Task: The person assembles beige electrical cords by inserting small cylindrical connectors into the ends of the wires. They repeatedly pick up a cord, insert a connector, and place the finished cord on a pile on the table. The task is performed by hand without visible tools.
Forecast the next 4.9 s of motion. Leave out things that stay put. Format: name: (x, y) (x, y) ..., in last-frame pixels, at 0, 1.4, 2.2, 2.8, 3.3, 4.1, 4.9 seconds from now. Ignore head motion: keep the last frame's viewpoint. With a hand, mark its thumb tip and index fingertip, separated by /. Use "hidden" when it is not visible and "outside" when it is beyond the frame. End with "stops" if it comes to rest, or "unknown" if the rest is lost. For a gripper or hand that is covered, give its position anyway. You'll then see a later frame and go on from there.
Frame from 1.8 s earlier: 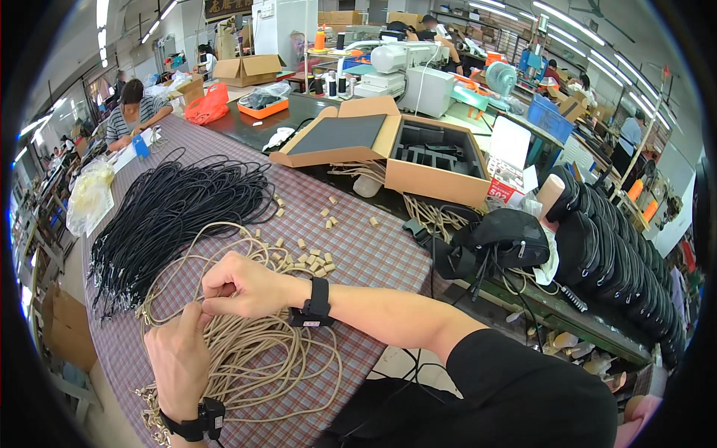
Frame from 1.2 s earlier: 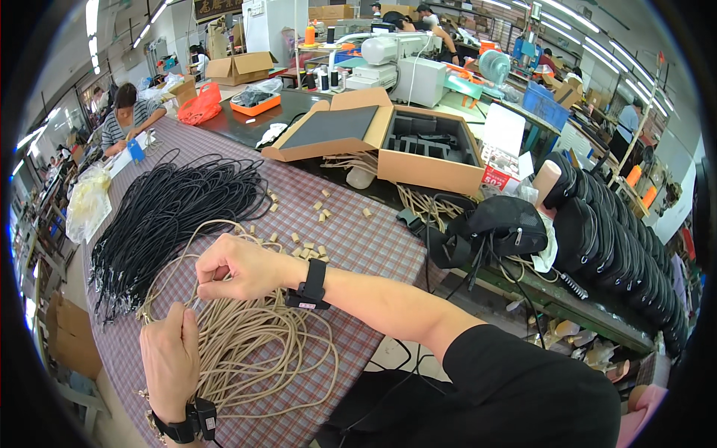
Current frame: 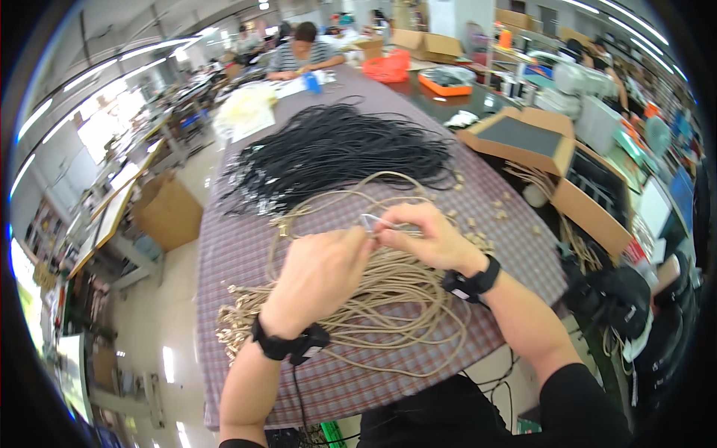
beige cord with metal clasps: (353, 241) (357, 267) (353, 211) (392, 225) (356, 279) (362, 263) (355, 296)
thin white threading loop: (372, 223) (379, 254) (460, 150) (499, 139) (391, 250) (400, 229) (370, 284)
left hand: (366, 246)/(358, 250) (368, 274)/(357, 270) (269, 257)/(263, 261) (320, 277)/(314, 282) (345, 295)/(341, 296) (347, 291)/(357, 290) (347, 297)/(346, 301)
right hand: (380, 236)/(379, 238) (372, 264)/(377, 262) (458, 157)/(464, 164) (491, 142)/(495, 160) (360, 264)/(387, 254) (365, 260)/(401, 248) (362, 297)/(356, 286)

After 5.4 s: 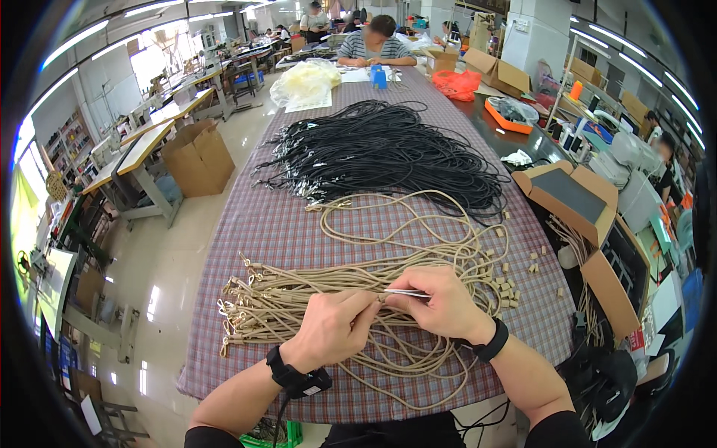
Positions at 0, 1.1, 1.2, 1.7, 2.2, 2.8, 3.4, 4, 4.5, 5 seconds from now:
beige cord with metal clasps: (379, 300) (375, 302) (376, 301) (383, 297) (389, 288) (385, 292) (383, 289) (382, 294) (381, 303) (382, 305)
thin white threading loop: (406, 293) (397, 298) (398, 301) (402, 286) (419, 276) (413, 277) (428, 271) (408, 285) (403, 295) (410, 295)
left hand: (374, 307)/(375, 302) (376, 306)/(378, 292) (376, 305)/(377, 296) (370, 300)/(371, 293) (372, 294)/(369, 292) (372, 301)/(371, 294) (368, 298)/(370, 289) (363, 296)/(371, 284) (368, 304)/(375, 294) (373, 306)/(378, 300)
right hand: (388, 303)/(392, 295) (384, 305)/(388, 297) (386, 307)/(386, 300) (392, 297)/(396, 293) (401, 288)/(405, 282) (390, 296)/(392, 288) (395, 292)/(393, 284) (391, 296)/(394, 298) (389, 305)/(392, 302) (390, 308)/(390, 305)

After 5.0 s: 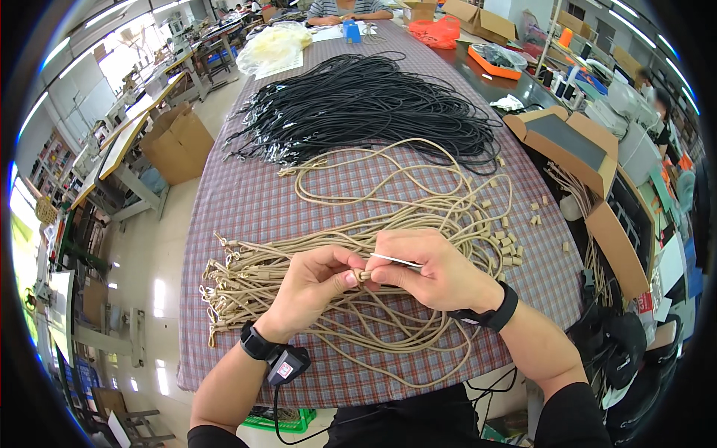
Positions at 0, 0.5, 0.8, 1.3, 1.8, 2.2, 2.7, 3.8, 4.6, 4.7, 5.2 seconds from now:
beige cord with metal clasps: (365, 274) (323, 224) (323, 232) hidden hidden hidden hidden hidden hidden hidden hidden
beige cord with metal clasps: (356, 200) (356, 200) (356, 200) (356, 200) (345, 203) (342, 175) (374, 131) (492, 41) (381, 106) (382, 118) (376, 150)
thin white threading loop: (395, 261) (403, 218) (414, 227) (410, 193) (398, 203) (383, 220) (456, 151) (461, 179) (502, 121) (497, 127) (510, 123)
left hand: (356, 276)/(363, 268) (237, 210)/(237, 223) (217, 236)/(213, 240) (266, 220)/(268, 203) (305, 204)/(312, 196) (299, 192)/(295, 188) (286, 29)/(277, 33) unknown
right hand: (373, 279)/(374, 274) (410, 223)/(407, 219) (405, 238)/(416, 239) (409, 199)/(419, 199) (405, 209)/(404, 204) (392, 220)/(387, 212) (437, 157)/(426, 167) (467, 200)/(420, 149) (508, 130)/(514, 134) (506, 135)/(510, 140) (499, 129)/(502, 115)

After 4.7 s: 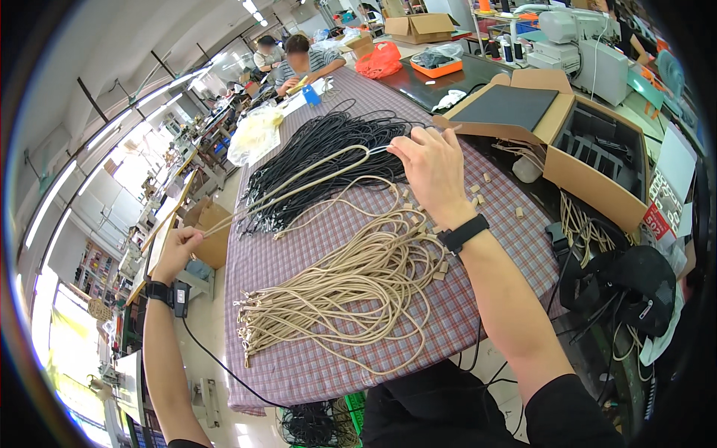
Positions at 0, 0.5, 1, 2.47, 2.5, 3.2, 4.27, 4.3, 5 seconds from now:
beige cord with metal clasps: (291, 188) (306, 207) (343, 209) (343, 224) (344, 225) (341, 231) (317, 236) stops
thin white threading loop: (381, 149) (398, 137) (448, 129) (444, 141) (444, 141) (428, 147) (315, 251) (315, 252) (323, 273)
small beige cylindrical connector: hidden hidden hidden hidden hidden hidden (296, 259) (296, 259) (322, 278)
left hand: (200, 235)/(204, 239) (227, 267)/(231, 264) (254, 279)/(257, 279) (266, 273)/(261, 270) (267, 274)/(261, 270) (418, 208)/(415, 205) (296, 259)/(296, 252) (296, 260)/(296, 253) (327, 281)/(325, 280)
right hand: (391, 150)/(399, 151) (385, 148)/(393, 132) (457, 119)/(453, 119) (457, 115)/(455, 118) (455, 115)/(453, 118) (437, 123)/(432, 122) (332, 249)/(336, 244) (332, 250)/(336, 245) (332, 294)/(325, 275)

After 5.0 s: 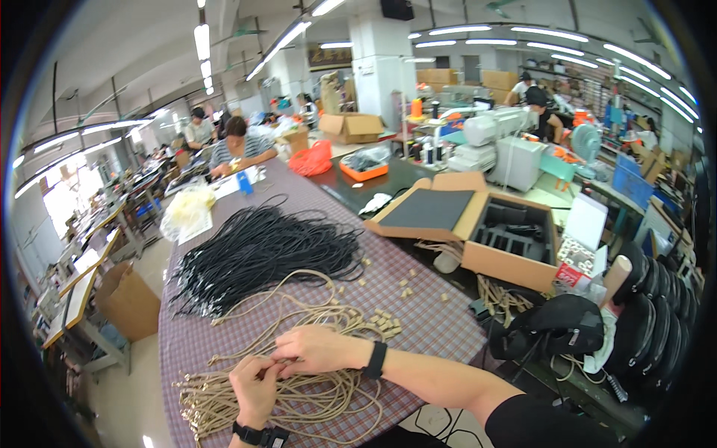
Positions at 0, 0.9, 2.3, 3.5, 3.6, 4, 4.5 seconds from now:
beige cord with metal clasps: (274, 328) (264, 321) (269, 345) (260, 347) stops
thin white threading loop: (276, 358) (296, 293) (291, 332) (296, 346) (297, 346) (297, 345) (323, 324)
left hand: (277, 366)/(275, 365) (265, 360)/(220, 329) (283, 367)/(280, 368) (270, 361)/(279, 361) (273, 363)/(278, 359) (278, 365)/(272, 356) (272, 365)/(272, 353)
right hand: (286, 377)/(277, 360) (299, 311)/(297, 312) (287, 361)/(294, 362) (289, 356)/(285, 350) stops

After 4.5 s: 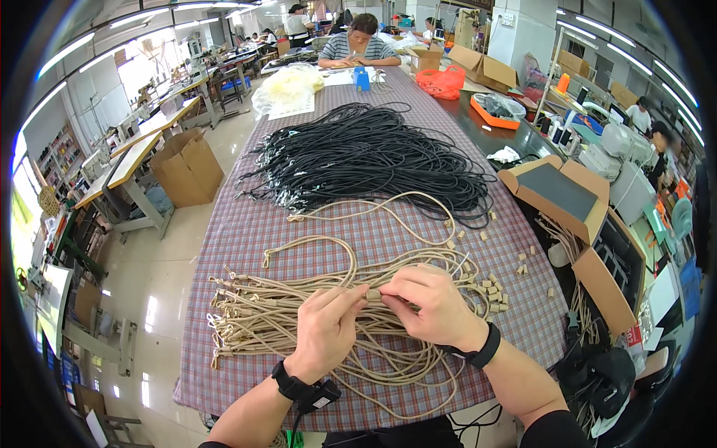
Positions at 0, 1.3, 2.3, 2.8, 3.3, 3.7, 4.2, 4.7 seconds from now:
beige cord with metal clasps: (354, 269) (351, 271) (346, 279) (351, 283) (350, 282) (344, 281) (345, 281) (335, 279)
thin white threading loop: (448, 274) (422, 298) (408, 312) (400, 311) (394, 306) (408, 291) (385, 302) (517, 211)
small beige cylindrical connector: (373, 295) (377, 294) (384, 309) (385, 313) (382, 310) (383, 304) (373, 307) (371, 297)
left hand: (359, 299)/(367, 287) (367, 304)/(369, 292) (386, 317)/(385, 300) (386, 321)/(379, 322) (380, 316)/(371, 320) (377, 314)/(367, 318) (378, 316)/(368, 318) (374, 309)/(367, 307)
right hand: (386, 298)/(386, 292) (389, 294)/(385, 287) (387, 317)/(389, 316) (392, 317)/(398, 313) (399, 308)/(404, 304) (418, 288)/(422, 286) (395, 298)/(394, 292) (521, 197)/(516, 205)

